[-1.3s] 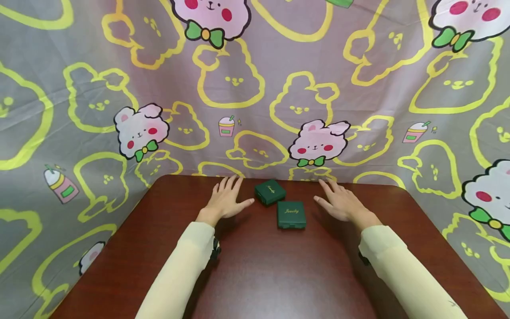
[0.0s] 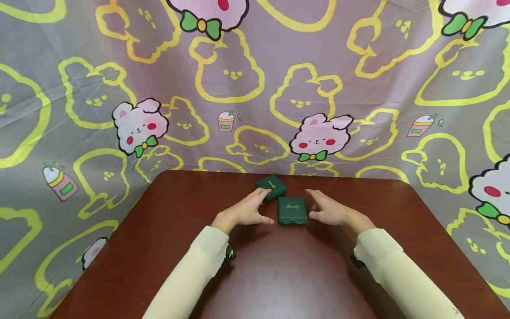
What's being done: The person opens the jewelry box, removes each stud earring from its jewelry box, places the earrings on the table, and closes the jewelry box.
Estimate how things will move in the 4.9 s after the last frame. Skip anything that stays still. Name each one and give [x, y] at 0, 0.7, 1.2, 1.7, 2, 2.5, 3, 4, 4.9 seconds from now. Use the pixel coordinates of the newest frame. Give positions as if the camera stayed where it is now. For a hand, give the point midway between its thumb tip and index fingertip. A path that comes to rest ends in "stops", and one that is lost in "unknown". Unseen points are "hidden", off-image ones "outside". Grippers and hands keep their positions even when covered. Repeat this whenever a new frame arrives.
green jewelry box lid with gold lettering: [292, 208] [292, 208] [293, 209] [292, 210] [290, 209] [290, 211] [290, 214] [287, 222] [286, 223]
green jewelry box base with black insert: [292, 222] [292, 222] [292, 223] [292, 224] [290, 224] [289, 226] [289, 228] [286, 238] [286, 239]
left hand: [272, 206] [282, 208] [283, 209] [281, 211] [280, 210] [278, 211] [277, 213] [274, 223] [275, 224]
right hand: [307, 202] [303, 207] [301, 209] [302, 211] [300, 212] [298, 213] [299, 216] [296, 225] [293, 226]

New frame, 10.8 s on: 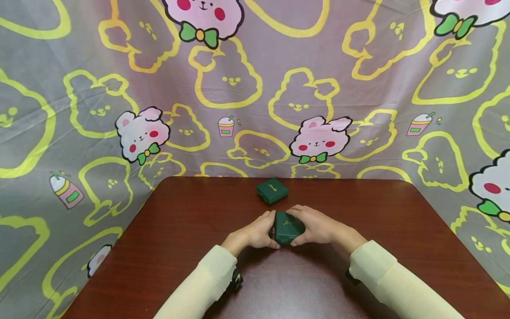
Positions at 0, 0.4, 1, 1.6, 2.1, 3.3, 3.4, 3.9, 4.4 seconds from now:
green jewelry box lid with gold lettering: [288, 225] [288, 225] [289, 223] [289, 223] [292, 221] [301, 216] stops
green jewelry box base with black insert: [287, 243] [288, 243] [288, 243] [288, 243] [291, 241] [290, 234] stops
right hand: [287, 229] [287, 230] [287, 228] [288, 228] [289, 224] [299, 219] stops

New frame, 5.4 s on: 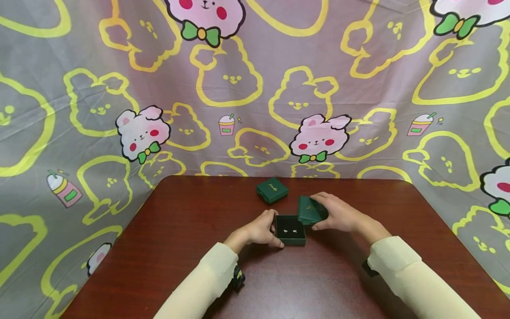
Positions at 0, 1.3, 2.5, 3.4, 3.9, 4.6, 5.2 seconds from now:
green jewelry box lid with gold lettering: [312, 210] [323, 208] [332, 207] stops
right hand: [311, 213] [323, 210] [333, 209] [336, 209] [335, 209] [334, 206] [326, 206]

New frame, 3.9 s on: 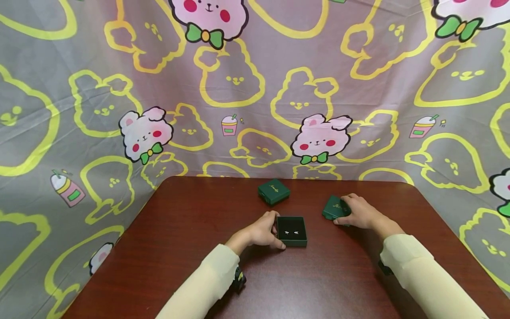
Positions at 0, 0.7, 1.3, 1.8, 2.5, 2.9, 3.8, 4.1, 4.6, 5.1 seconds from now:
right hand: [338, 211] [336, 207] [328, 207] [318, 215] [305, 225] [299, 229] [296, 233] stops

